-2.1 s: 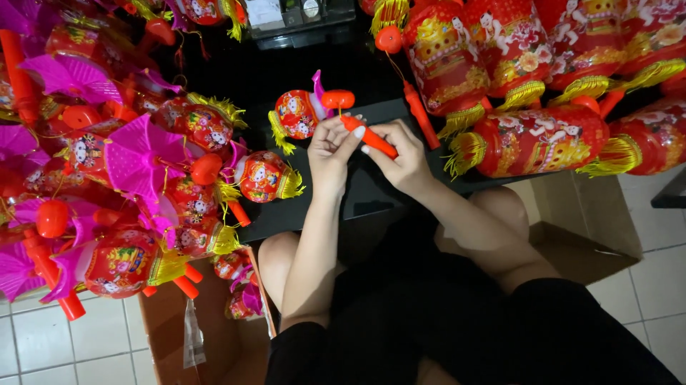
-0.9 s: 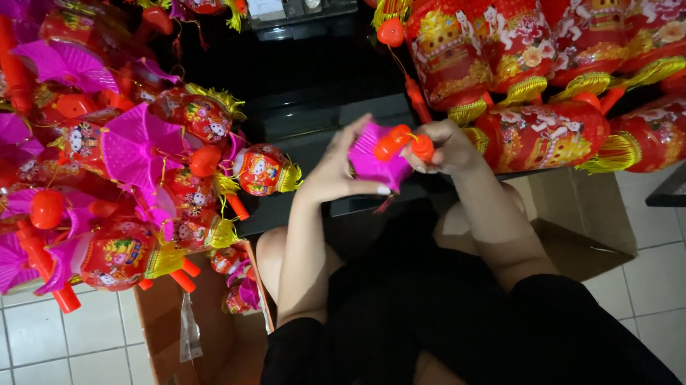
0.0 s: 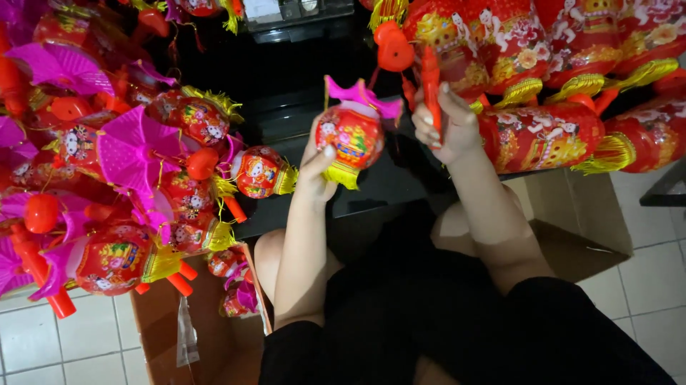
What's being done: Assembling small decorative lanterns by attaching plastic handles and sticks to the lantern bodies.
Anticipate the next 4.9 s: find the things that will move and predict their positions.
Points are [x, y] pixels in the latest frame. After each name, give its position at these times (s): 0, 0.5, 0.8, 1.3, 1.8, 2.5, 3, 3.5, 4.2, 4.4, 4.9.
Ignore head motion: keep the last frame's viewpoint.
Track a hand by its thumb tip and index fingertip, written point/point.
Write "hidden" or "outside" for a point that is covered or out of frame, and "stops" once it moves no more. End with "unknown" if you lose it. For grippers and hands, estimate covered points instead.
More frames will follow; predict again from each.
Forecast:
small red lantern with magenta roof and yellow tassel: [350, 135] [339, 125] [364, 137] [364, 135] [372, 145] [373, 149] [369, 136] [363, 150] [368, 139] [368, 160] [363, 153]
red plastic lantern handle tube: [431, 94] [402, 121] [407, 115] [412, 121] [410, 131] [409, 130] [404, 115] [410, 144] [409, 134] [419, 143] [409, 144]
left hand: [332, 149]/[334, 110] [334, 144]/[312, 107] [330, 133]/[335, 123] [354, 150]/[352, 114] [350, 144]/[357, 120] [383, 163]/[370, 119] [361, 167]/[367, 115] [365, 177]/[371, 174] [373, 167]/[363, 131] [371, 174]/[361, 124] [373, 188]/[361, 143]
right hand: [445, 84]/[418, 95] [406, 107]/[385, 113] [415, 103]/[394, 118] [417, 106]/[400, 117] [414, 109]/[399, 127] [406, 116]/[398, 111] [406, 134]/[399, 106] [409, 173]/[404, 157] [399, 157]/[400, 127] [399, 150]/[400, 131] [401, 149]/[398, 135]

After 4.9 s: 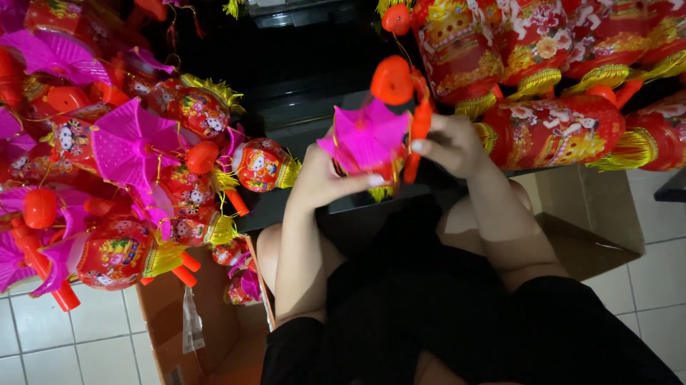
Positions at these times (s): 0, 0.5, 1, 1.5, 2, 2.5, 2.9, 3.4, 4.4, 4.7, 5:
small red lantern with magenta roof and yellow tassel: [369, 148] [356, 126] [358, 128] [356, 125] [362, 140] [365, 141] [376, 119] [377, 138] [379, 130] [372, 118] [375, 132]
red plastic lantern handle tube: [418, 139] [406, 130] [416, 127] [413, 128] [417, 130] [421, 126] [424, 127] [418, 146] [415, 133] stops
left hand: [379, 185]/[367, 138] [328, 114]/[377, 123] [330, 111]/[371, 126] [321, 108]/[374, 122] [339, 131]/[374, 121] [349, 156]/[357, 131] [361, 147]/[355, 113] [369, 158]/[355, 125] [406, 166]/[388, 140] [379, 169]/[359, 118] [370, 156]/[361, 118]
right hand: [409, 144]/[406, 130] [412, 106]/[377, 114] [422, 105]/[393, 117] [412, 110]/[401, 120] [422, 106]/[396, 123] [429, 109]/[393, 93] [434, 118]/[404, 101] [427, 143]/[407, 139] [418, 129]/[405, 121] [418, 114]/[403, 111] [425, 124]/[404, 124]

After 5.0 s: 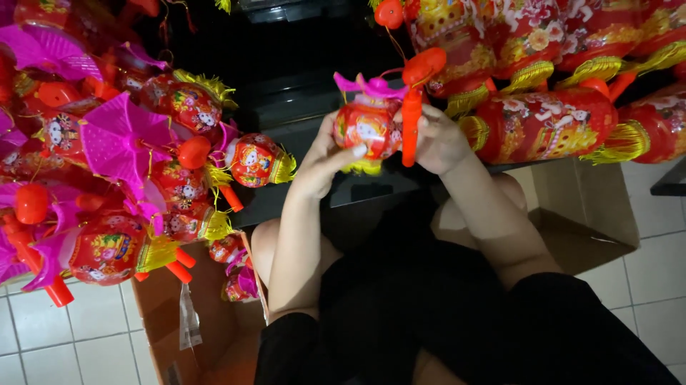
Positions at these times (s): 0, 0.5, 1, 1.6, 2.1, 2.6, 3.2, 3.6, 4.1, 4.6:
small red lantern with magenta roof and yellow tassel: [367, 126] [357, 140] [354, 141] [354, 139] [353, 138] [353, 145] [343, 140] [349, 162] [346, 129] [350, 138]
red plastic lantern handle tube: [411, 126] [407, 118] [403, 117] [402, 122] [405, 124] [405, 130] [398, 128] [403, 148] [411, 132] [397, 135]
left hand: [362, 150]/[353, 112] [361, 158]/[358, 123] [364, 162]/[361, 124] [363, 160]/[355, 123] [349, 151]/[345, 120] [368, 190]/[358, 140] [356, 174]/[338, 146] [342, 180]/[344, 214] [376, 176]/[342, 121] [344, 138]/[355, 132]
right hand: [417, 118]/[397, 118] [414, 111]/[396, 104] [409, 95]/[386, 104] [404, 106]/[387, 112] [407, 108]/[398, 110] [406, 136]/[402, 128] [414, 168]/[403, 156] [414, 177]/[405, 180] [404, 147]/[409, 133] [398, 113]/[380, 121]

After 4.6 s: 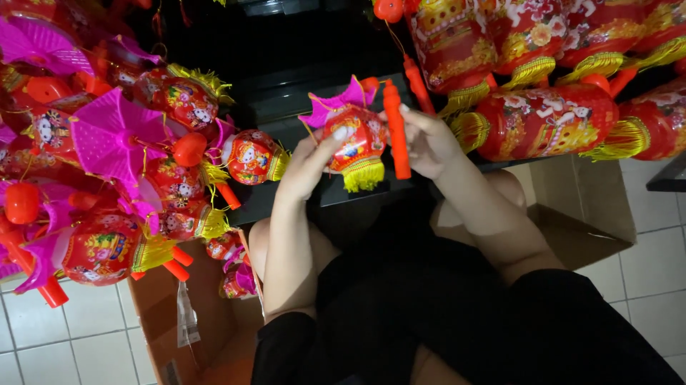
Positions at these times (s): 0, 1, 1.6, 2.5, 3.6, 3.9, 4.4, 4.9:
small red lantern with magenta roof and yellow tassel: [353, 137] [297, 136] stops
red plastic lantern handle tube: [397, 132] [392, 123] [389, 132] [384, 126] [383, 115] [380, 117] [380, 118] [378, 123]
left hand: [343, 135]/[355, 128] [397, 138]/[392, 137] [372, 123]/[376, 104] [362, 119]/[367, 100] [353, 114]/[359, 100] [341, 110]/[353, 99] [338, 110]/[348, 99] [334, 110]/[348, 102]
right hand: [398, 109]/[380, 117] [394, 114]/[382, 124] [384, 125]/[379, 136] [394, 127]/[392, 148] [401, 112]/[421, 129] [391, 128]/[405, 114] [393, 125]/[405, 119] [390, 134]/[401, 124]

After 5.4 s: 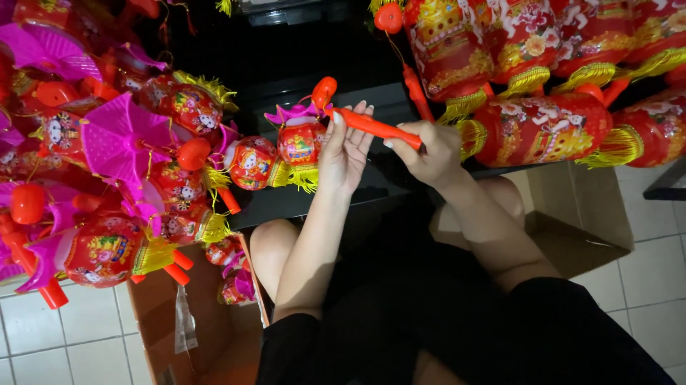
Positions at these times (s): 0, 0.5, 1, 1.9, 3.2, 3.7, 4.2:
red plastic lantern handle tube: [379, 129] [365, 173] [381, 130] [372, 141] [381, 120] [382, 120] [412, 121]
small blue battery: hidden [343, 132] [367, 146] hidden hidden hidden hidden
left hand: [338, 115]/[350, 109] [327, 111]/[345, 114] [364, 118]/[387, 123] [350, 120]/[367, 115] [353, 116]/[362, 116] [367, 119]/[368, 115] [366, 124]/[369, 114]
right hand: [390, 138]/[400, 128] [386, 192]/[363, 189] [373, 107]/[373, 97] [362, 146]/[363, 120] [380, 131]/[379, 102] [383, 131]/[380, 100] [396, 117]/[399, 101]

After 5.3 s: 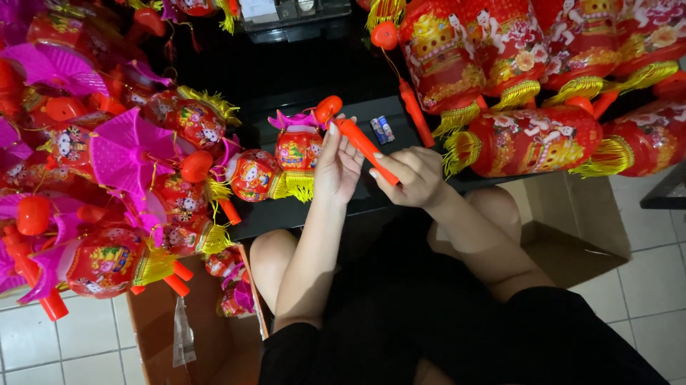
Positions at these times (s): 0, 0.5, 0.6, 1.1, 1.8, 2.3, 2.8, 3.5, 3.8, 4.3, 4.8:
left hand: [334, 128]/[344, 118] [343, 128]/[347, 115] stops
right hand: [377, 167]/[375, 156] [383, 165]/[380, 156] [381, 168]/[377, 159] [376, 166]/[381, 156] [378, 169]/[389, 157] [378, 165]/[388, 149] [371, 159]/[390, 155] [376, 157]/[392, 153] [376, 155]/[382, 147] [372, 158]/[381, 146] [379, 156]/[385, 142]

